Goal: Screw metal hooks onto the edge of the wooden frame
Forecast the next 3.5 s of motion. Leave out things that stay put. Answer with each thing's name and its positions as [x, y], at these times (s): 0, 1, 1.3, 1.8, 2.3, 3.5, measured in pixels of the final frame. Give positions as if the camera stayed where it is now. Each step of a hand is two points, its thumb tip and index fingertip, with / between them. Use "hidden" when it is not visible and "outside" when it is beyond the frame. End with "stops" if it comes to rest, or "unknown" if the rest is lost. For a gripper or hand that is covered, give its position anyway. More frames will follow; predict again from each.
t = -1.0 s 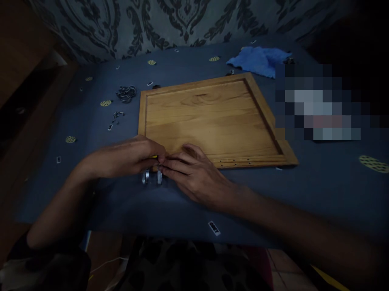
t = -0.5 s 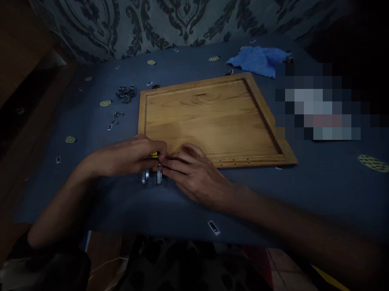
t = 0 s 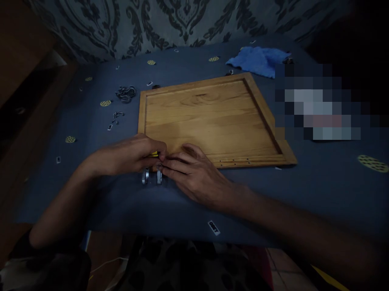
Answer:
left hand: [162, 161]/[161, 164] [160, 168]/[158, 169] [159, 170]/[156, 170] [157, 169]/[158, 171] [160, 165]/[159, 169] [164, 163]/[164, 163]

